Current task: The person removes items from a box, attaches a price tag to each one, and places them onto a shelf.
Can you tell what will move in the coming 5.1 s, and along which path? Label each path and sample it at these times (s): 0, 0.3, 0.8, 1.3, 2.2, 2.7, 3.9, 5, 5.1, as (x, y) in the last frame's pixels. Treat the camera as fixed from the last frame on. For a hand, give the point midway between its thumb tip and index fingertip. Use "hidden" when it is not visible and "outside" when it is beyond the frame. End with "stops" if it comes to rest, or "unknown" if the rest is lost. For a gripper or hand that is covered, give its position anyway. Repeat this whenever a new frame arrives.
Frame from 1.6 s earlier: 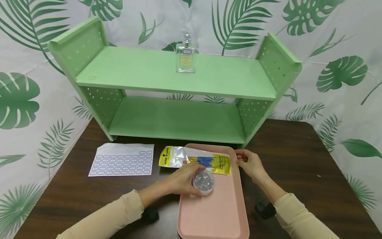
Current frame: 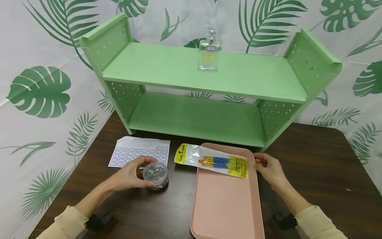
clear round tub of metal pins: (156, 175) (155, 178) (153, 180) stops
left hand: (157, 172) (156, 175) (155, 177) (153, 179) (142, 160) (118, 144) stops
right hand: (256, 160) (256, 160) (256, 160) (256, 160) (256, 160) (256, 160) (251, 151) (170, 148) (169, 148)

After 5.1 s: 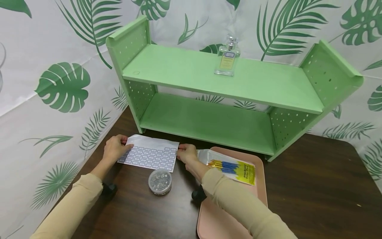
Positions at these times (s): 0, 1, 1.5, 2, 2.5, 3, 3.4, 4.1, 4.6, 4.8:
white sheet of price labels: (150, 153) (150, 153) (150, 153) (150, 153) (152, 149) (151, 146) (154, 146) (157, 148) stops
small blue-bordered price sticker: (174, 150) (174, 150) (174, 150) (174, 150) (174, 150) (174, 150) (178, 142) (180, 143) (183, 143) (185, 144)
left hand: (130, 142) (131, 142) (129, 140) (126, 139) (127, 133) (125, 132) (127, 131) (132, 131) stops
right hand: (178, 149) (178, 150) (177, 151) (178, 150) (180, 147) (181, 138) (174, 139) (174, 142) (177, 144) (178, 145)

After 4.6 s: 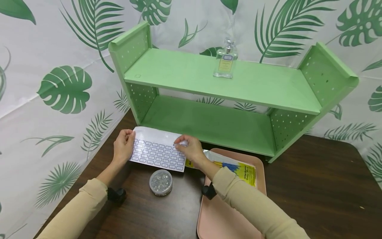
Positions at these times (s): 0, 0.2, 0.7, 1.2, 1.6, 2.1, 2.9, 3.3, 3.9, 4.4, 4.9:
white sheet of price labels: (158, 149) (159, 149) (153, 152) (150, 153) stops
small blue-bordered price sticker: (183, 143) (185, 144) (183, 140) (185, 151) (194, 156) (197, 162) (176, 179) (159, 189) (155, 191) stops
left hand: (135, 133) (135, 134) (130, 137) (129, 139) (130, 138) (181, 157) (172, 179) (157, 189) (154, 193) stops
right hand: (177, 146) (178, 146) (184, 140) (189, 151) (193, 157) (195, 164) (179, 181) (166, 191) stops

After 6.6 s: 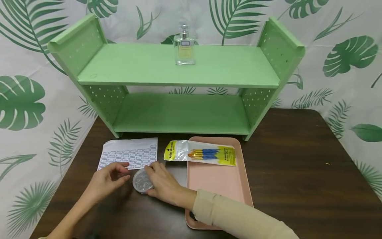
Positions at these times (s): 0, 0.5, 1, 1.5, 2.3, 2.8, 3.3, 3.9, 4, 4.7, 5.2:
clear round tub of metal pins: (143, 181) (143, 183) (143, 183) (143, 184) (143, 184) (147, 176) (171, 135) (218, 61) (220, 59) stops
left hand: (130, 175) (113, 141) (91, 111) (100, 107) (97, 107) stops
right hand: (148, 179) (149, 182) (148, 184) (148, 184) (149, 184) (151, 174) (178, 133) (226, 54) (228, 52) stops

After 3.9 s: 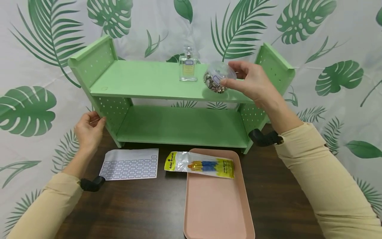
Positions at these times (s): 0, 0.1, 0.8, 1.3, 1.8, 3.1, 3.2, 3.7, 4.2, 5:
right hand: (226, 72) (227, 71) (228, 68) (226, 68) (226, 67) (227, 66) (228, 66) (239, 58) (246, 79) (245, 150)

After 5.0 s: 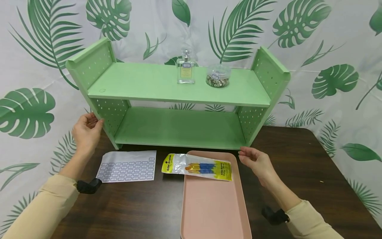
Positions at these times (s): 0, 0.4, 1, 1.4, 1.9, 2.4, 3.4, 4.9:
yellow and clear pack of paintbrushes: (197, 167) (197, 167) (197, 167) (197, 167) (197, 167) (197, 168) (189, 168) (146, 189)
left hand: (101, 117) (101, 117) (102, 126) (140, 145) (167, 163) (175, 169) (166, 169) (119, 193)
right hand: (242, 152) (241, 161) (239, 163) stops

